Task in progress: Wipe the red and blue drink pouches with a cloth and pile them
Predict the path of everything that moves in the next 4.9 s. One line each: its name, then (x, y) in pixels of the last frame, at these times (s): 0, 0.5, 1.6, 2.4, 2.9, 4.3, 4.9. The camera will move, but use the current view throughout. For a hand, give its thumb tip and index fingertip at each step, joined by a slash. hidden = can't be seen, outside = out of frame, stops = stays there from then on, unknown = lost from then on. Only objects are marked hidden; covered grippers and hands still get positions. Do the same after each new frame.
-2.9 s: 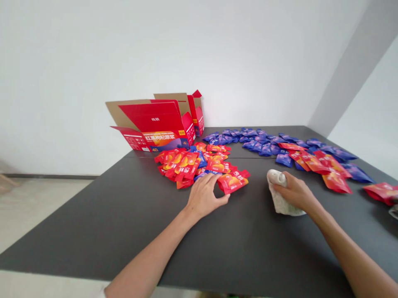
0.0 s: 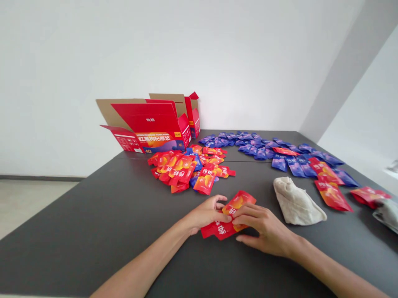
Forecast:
off-white cloth: (297, 204) (297, 204) (250, 231) (263, 229) (277, 239) (250, 185) (245, 208)
red drink pouch: (239, 204) (244, 206) hidden (239, 219) (226, 189) (225, 178) (225, 178)
red drink pouch: (220, 228) (233, 232) (233, 232) (233, 232) (233, 232) (233, 204) (231, 207)
left hand: (232, 221)/(230, 200) (230, 213)/(227, 211) (235, 214)/(236, 214) (234, 213)/(233, 215) (212, 188)/(212, 189) (223, 202)/(224, 201) (225, 206)/(224, 204)
right hand: (239, 235)/(234, 226) (273, 193)/(276, 178) (245, 215)/(245, 208) (253, 212)/(254, 207) (259, 229)/(245, 217) (249, 175)/(246, 175) (237, 199)/(239, 192)

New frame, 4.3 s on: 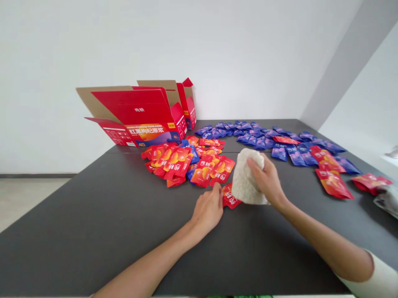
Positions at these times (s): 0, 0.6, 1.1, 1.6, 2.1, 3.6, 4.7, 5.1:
off-white cloth: (249, 177) (242, 202) (248, 198) (242, 216) (247, 204) (244, 224) (246, 219) (247, 208)
red drink pouch: (231, 197) (228, 200) (231, 200) (226, 203) (229, 200) (244, 186) (242, 183) (228, 202)
left hand: (221, 195)/(221, 194) (223, 199)/(222, 197) (224, 199)/(222, 197) (223, 202)/(222, 198) (223, 200)/(222, 197) (223, 201)/(222, 195) stops
right hand: (247, 167)/(244, 166) (235, 191)/(237, 184) (238, 190)/(241, 186) (234, 197)/(237, 191) (237, 195)/(238, 188) (232, 203)/(234, 196) (236, 200)/(237, 192) (236, 192)/(239, 186)

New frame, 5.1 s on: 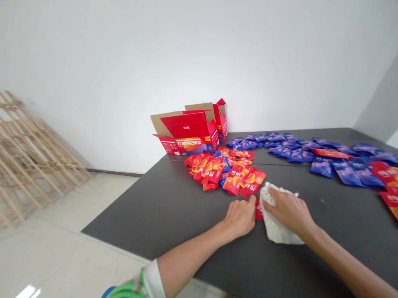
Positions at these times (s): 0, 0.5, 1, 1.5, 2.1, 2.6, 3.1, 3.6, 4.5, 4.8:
off-white cloth: (280, 219) (280, 214) (277, 227) (280, 217) (275, 229) (299, 214) (307, 221) (304, 224) (269, 224) (275, 220)
red drink pouch: (233, 181) (233, 181) (233, 181) (233, 181) (233, 181) (233, 181) (233, 181) (236, 176) (252, 209) (257, 210)
red drink pouch: (259, 210) (261, 209) (256, 215) (259, 210) (255, 213) (268, 203) (208, 168) (218, 167) stops
left hand: (255, 211)/(254, 206) (255, 212)/(254, 206) (254, 216)/(254, 206) (254, 215)/(254, 206) (253, 212)/(254, 206) (253, 201)/(252, 201) (197, 170)/(196, 170) (239, 190)/(238, 176) (259, 212)/(261, 203) (261, 211)/(259, 206)
right hand: (268, 202)/(271, 197) (270, 200)/(273, 196) (263, 206)/(264, 197) (268, 201)/(270, 193) (266, 206)/(266, 198) (287, 194)/(293, 191) (291, 196)/(296, 195) (289, 200)/(292, 194) (262, 205)/(263, 200) (269, 203)/(270, 195)

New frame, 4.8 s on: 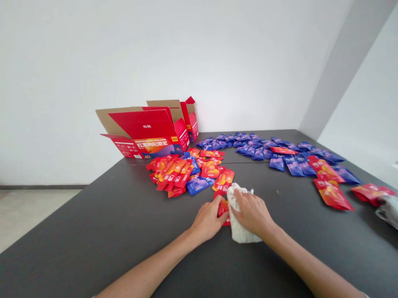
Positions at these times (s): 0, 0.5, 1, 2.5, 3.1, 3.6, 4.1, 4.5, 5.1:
off-white cloth: (241, 219) (249, 215) (254, 214) (265, 209) (261, 213) (263, 216) (264, 218) (265, 216) (252, 212)
red drink pouch: (225, 211) (229, 211) (232, 211) (233, 204) (125, 213) stops
red drink pouch: (224, 180) (224, 180) (224, 180) (224, 180) (224, 180) (224, 180) (224, 180) (229, 184) (234, 203)
left hand: (228, 212)/(226, 207) (228, 212)/(227, 206) (227, 205)/(225, 206) (219, 195)/(219, 200) (214, 191)/(213, 175) (217, 195)/(214, 178) (226, 199)/(217, 179) (220, 194)/(218, 180) (234, 211)/(233, 200)
right hand: (235, 203)/(237, 194) (242, 201)/(245, 194) (246, 196)/(251, 191) (259, 189)/(264, 185) (252, 193)/(256, 187) (250, 197)/(253, 188) (249, 198)/(252, 192) (248, 198)/(251, 190) (238, 199)/(241, 192)

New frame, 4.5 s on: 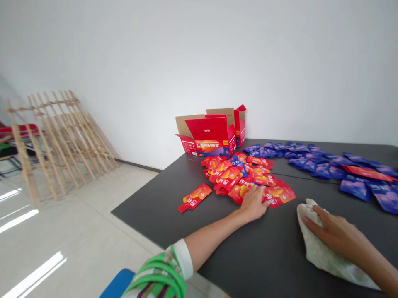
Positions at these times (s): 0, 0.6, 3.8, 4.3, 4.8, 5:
off-white cloth: (328, 247) (308, 235) outside stops
red drink pouch: (279, 195) (285, 216) hidden hidden (297, 232) (284, 208)
left hand: (270, 202)/(267, 187) (287, 224)/(285, 213) unknown
right hand: (306, 217)/(308, 209) (292, 214)/(296, 208) unknown

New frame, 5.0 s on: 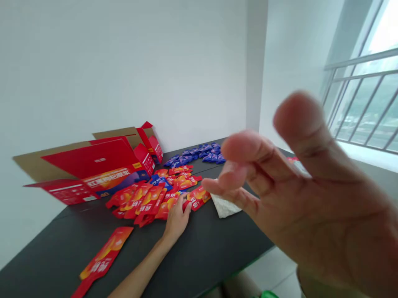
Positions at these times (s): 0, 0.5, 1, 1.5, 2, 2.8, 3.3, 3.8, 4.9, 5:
off-white cloth: (226, 205) (220, 198) (210, 198) (208, 207) (207, 208) (207, 207) (226, 187) (230, 190) stops
red drink pouch: (107, 255) (107, 255) (107, 255) (107, 255) (118, 222) (118, 207) (122, 214) stops
red drink pouch: (198, 197) (160, 190) (150, 191) (148, 193) (148, 193) (148, 193) hidden hidden hidden hidden
left hand: (190, 203)/(189, 195) (155, 197)/(148, 191) (170, 197)/(164, 186) (148, 217)/(135, 201) (130, 223)/(119, 212) (145, 191)/(136, 182) (185, 181)/(180, 167) (188, 191)/(186, 176) (193, 199)/(192, 185) (192, 198)/(191, 184)

